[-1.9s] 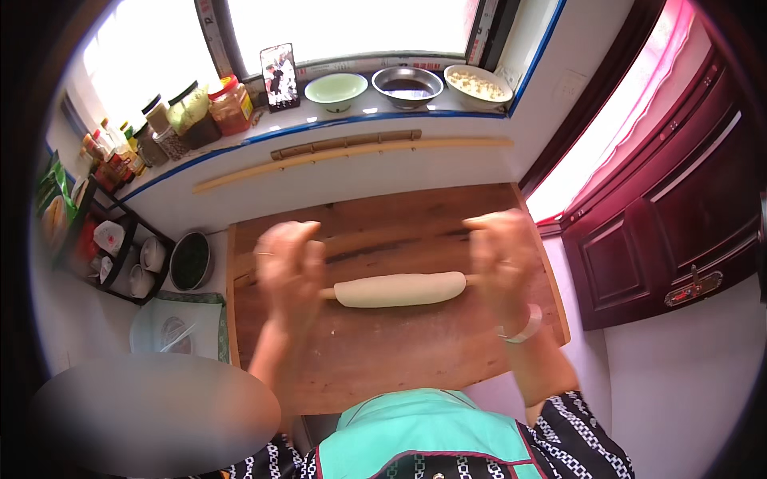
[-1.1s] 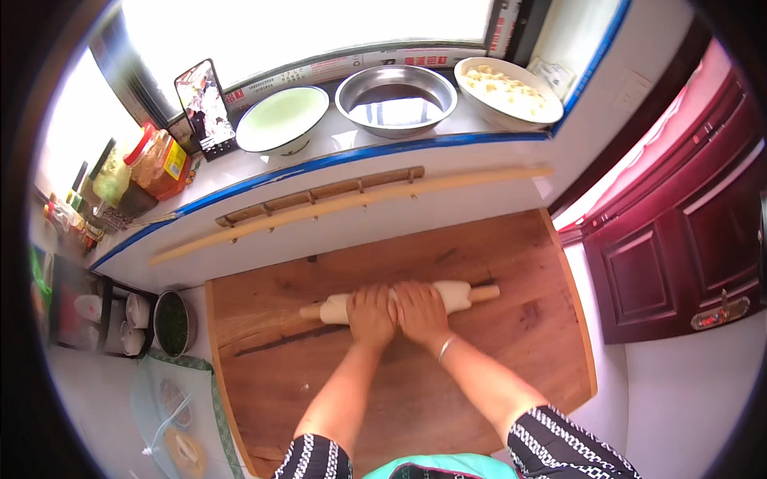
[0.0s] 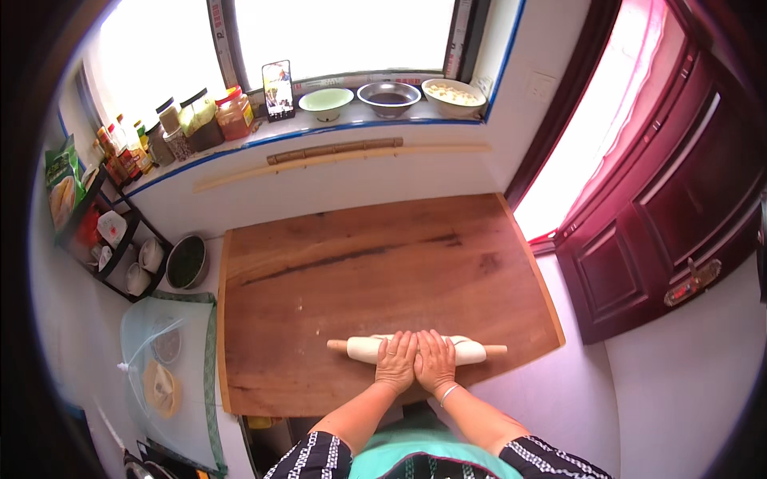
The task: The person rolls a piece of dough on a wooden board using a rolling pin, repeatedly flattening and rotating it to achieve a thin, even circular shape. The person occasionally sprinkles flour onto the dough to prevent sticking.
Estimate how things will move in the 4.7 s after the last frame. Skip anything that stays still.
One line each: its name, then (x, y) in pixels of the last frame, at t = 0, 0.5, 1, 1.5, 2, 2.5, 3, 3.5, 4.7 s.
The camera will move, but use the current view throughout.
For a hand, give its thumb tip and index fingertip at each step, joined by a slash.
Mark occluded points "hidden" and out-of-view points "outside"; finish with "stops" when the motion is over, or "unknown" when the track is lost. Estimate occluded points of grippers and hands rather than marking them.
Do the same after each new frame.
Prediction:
wooden rolling pin: (417, 350) (420, 302) (420, 260) (416, 232) (422, 357) (433, 300) (438, 261) (444, 243) (412, 274)
pale sheet of dough: (416, 350) (420, 304) (418, 260) (414, 233) (419, 358) (431, 300) (436, 261) (449, 238) (421, 265)
left hand: (417, 352)/(414, 332) (416, 298)/(413, 291) (389, 244)/(384, 244) (384, 217)/(379, 225) (390, 326)/(381, 329) (420, 273)/(421, 257) (417, 233)/(416, 224) (427, 206)/(420, 208) (433, 290)/(436, 295)
right hand: (418, 349)/(419, 330) (419, 297)/(418, 287) (446, 247)/(445, 243) (442, 217)/(445, 223) (454, 346)/(456, 353) (441, 291)/(446, 279) (456, 250)/(458, 245) (493, 253)/(501, 267) (476, 274)/(469, 260)

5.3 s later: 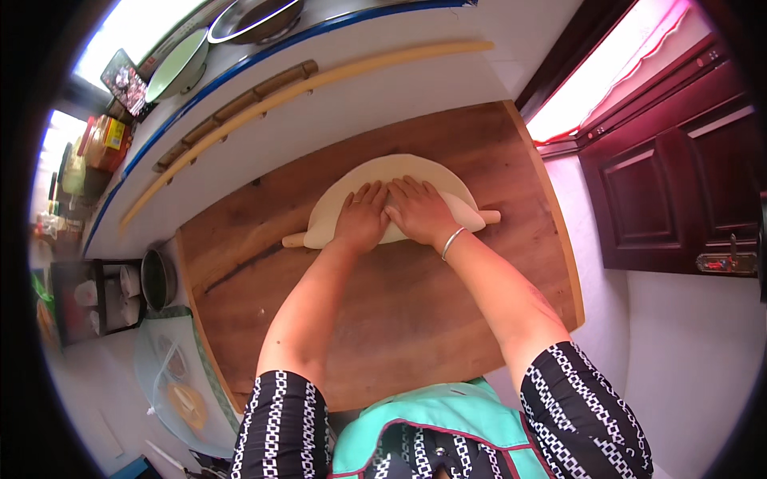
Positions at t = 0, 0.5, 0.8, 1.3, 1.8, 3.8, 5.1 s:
wooden rolling pin: (392, 228) (396, 277) (397, 282) (400, 299) (392, 226) (330, 332) (367, 367)
pale sheet of dough: (393, 204) (397, 234) (399, 238) (401, 248) (395, 207) (331, 332) (370, 368)
left hand: (384, 210)/(383, 185) (394, 288)/(394, 261) (399, 293)/(396, 265) (397, 315)/(394, 289) (359, 228)/(352, 207) (319, 333)/(311, 320) (342, 352)/(338, 352)
right hand: (393, 208)/(392, 185) (405, 291)/(408, 260) (408, 293)/(407, 267) (404, 321)/(403, 294) (423, 219)/(426, 196) (355, 322)/(350, 309) (396, 350)/(406, 348)

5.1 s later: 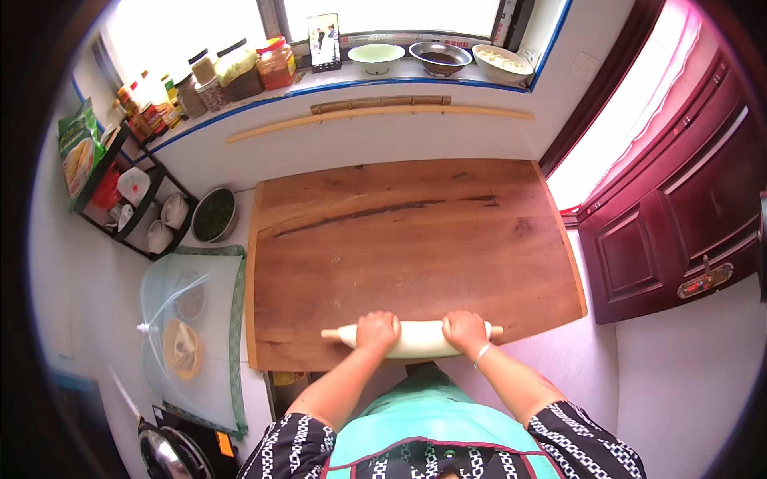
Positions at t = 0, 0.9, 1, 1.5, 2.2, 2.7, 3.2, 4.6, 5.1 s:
wooden rolling pin: (413, 336) (413, 283) (410, 259) (407, 229) (421, 315) (420, 318) (423, 276) (426, 235) (444, 319)
pale sheet of dough: (416, 338) (414, 284) (411, 260) (408, 229) (422, 316) (422, 318) (424, 277) (428, 235) (445, 319)
left hand: (395, 318)/(387, 322) (390, 273)/(386, 266) (383, 234)/(379, 237) (383, 227)/(378, 226) (398, 299)/(394, 302) (422, 313)/(420, 303) (405, 270)/(403, 264) (385, 212)/(380, 218) (416, 284)/(410, 286)
right hand: (446, 319)/(450, 324) (440, 272)/(440, 269) (435, 233)/(438, 241) (435, 213)/(438, 215) (454, 301)/(455, 305) (426, 315)/(427, 308) (449, 272)/(451, 267) (474, 220)/(473, 228) (484, 303)/(484, 306)

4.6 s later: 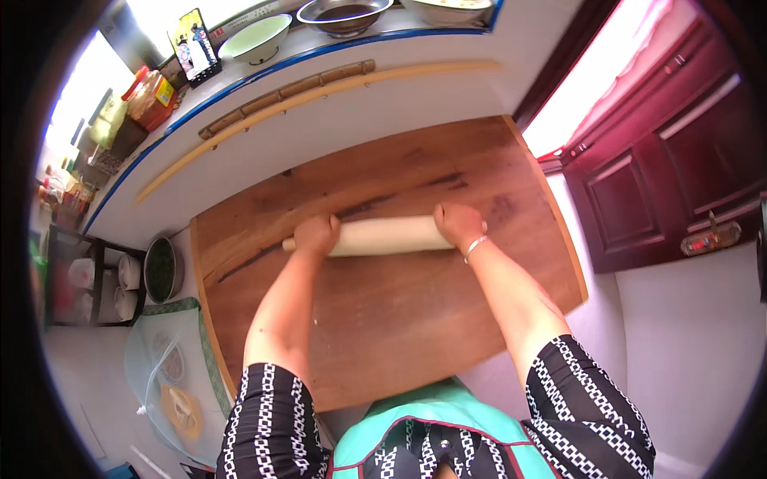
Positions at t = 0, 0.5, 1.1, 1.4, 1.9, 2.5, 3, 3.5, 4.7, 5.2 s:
wooden rolling pin: (386, 235) (423, 329) (415, 311) (410, 261) (410, 196) (354, 275) (323, 295) (372, 239) (390, 275) (396, 299)
pale sheet of dough: (387, 235) (424, 330) (417, 312) (413, 260) (417, 182) (390, 241) (382, 246) (378, 246) (379, 236) (382, 250)
left hand: (332, 216)/(329, 222) (383, 299)/(377, 300) (381, 306)/(377, 298) (360, 243)/(359, 239) (367, 170)/(352, 161) (316, 213)/(309, 201) (278, 263)/(271, 250) (410, 304)/(419, 311) (389, 275)/(381, 252) (395, 304)/(388, 280)
right hand: (441, 207)/(443, 215) (466, 305)/(468, 305) (456, 309)/(457, 298) (463, 248)/(464, 247) (465, 193)/(478, 170) (407, 336)/(405, 307) (375, 350)/(366, 322) (444, 235)/(433, 222) (394, 262)/(387, 237) (406, 304)/(397, 279)

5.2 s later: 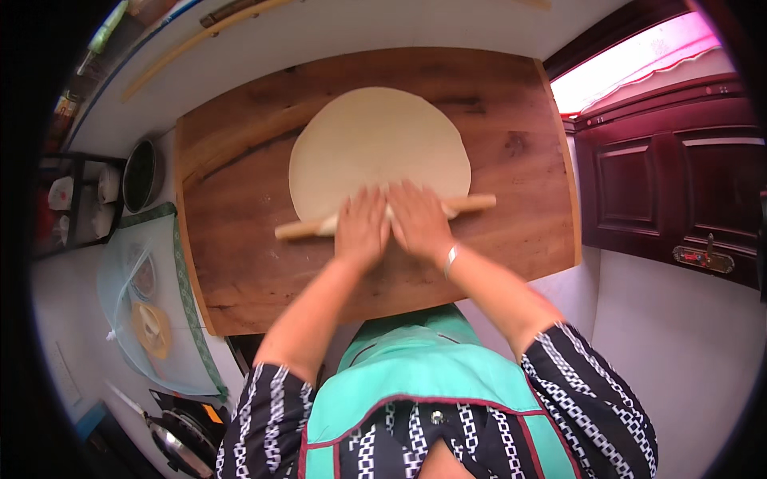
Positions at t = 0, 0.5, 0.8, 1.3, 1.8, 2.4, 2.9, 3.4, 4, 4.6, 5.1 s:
wooden rolling pin: (386, 217) (389, 231) (381, 172) (370, 124) (364, 88) (383, 253) (378, 273) (374, 231) (362, 142) (353, 119) (379, 273)
pale sheet of dough: (380, 160) (381, 167) (380, 141) (371, 116) (363, 91) (383, 256) (379, 277) (375, 230) (364, 143) (356, 120) (380, 274)
left hand: (384, 222)/(380, 194) (391, 252)/(385, 220) (355, 161)/(349, 136) (322, 138)/(313, 120) (308, 82)/(305, 89) (331, 237)/(328, 241) (362, 283)/(353, 261) (352, 238)/(345, 218) (342, 142)/(336, 130) (326, 96)/(321, 105) (356, 254)/(350, 256)
right hand: (396, 224)/(391, 195) (399, 253)/(393, 221) (402, 167)/(400, 149) (423, 118)/(424, 108) (404, 60)/(407, 66) (431, 233)/(436, 237) (412, 275)/(410, 258) (412, 239)/(410, 213) (392, 130)/(389, 117) (381, 88)/(390, 99) (406, 248)/(412, 249)

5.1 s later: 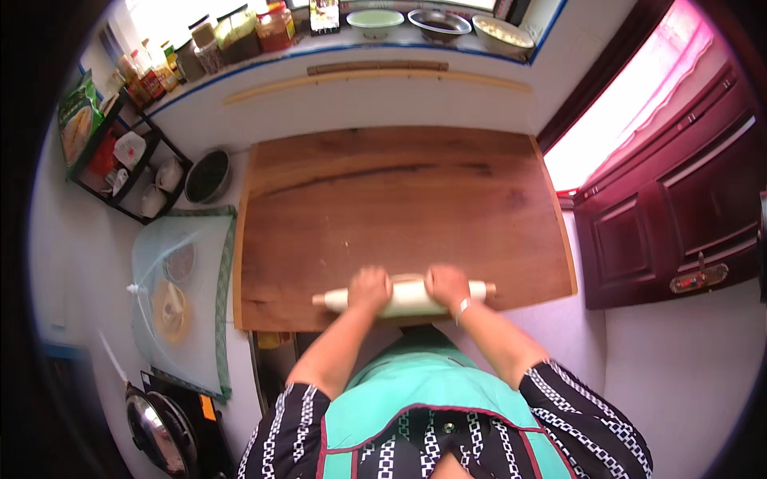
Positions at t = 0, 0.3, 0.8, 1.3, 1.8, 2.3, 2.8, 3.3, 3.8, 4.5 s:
wooden rolling pin: (404, 296) (402, 299) (398, 254) (390, 200) (385, 155) (414, 269) (428, 298) (433, 260) (435, 204) (435, 159)
pale sheet of dough: (405, 296) (404, 299) (398, 255) (389, 199) (385, 155) (414, 270) (428, 298) (433, 260) (435, 204) (434, 159)
left hand: (387, 277)/(381, 280) (390, 305)/(386, 290) (377, 264)/(374, 244) (363, 209)/(357, 194) (355, 145)/(352, 149) (382, 254)/(378, 259) (426, 296)/(426, 284) (402, 255)/(402, 246) (391, 178)/(388, 181) (396, 147)/(393, 147)
right hand: (428, 274)/(432, 278) (422, 306)/(420, 285) (421, 263)/(416, 248) (414, 192)/(412, 182) (409, 136)/(410, 141) (448, 255)/(451, 258) (439, 298)/(444, 287) (456, 262)/(459, 252) (480, 189)/(479, 192) (462, 144)/(465, 151)

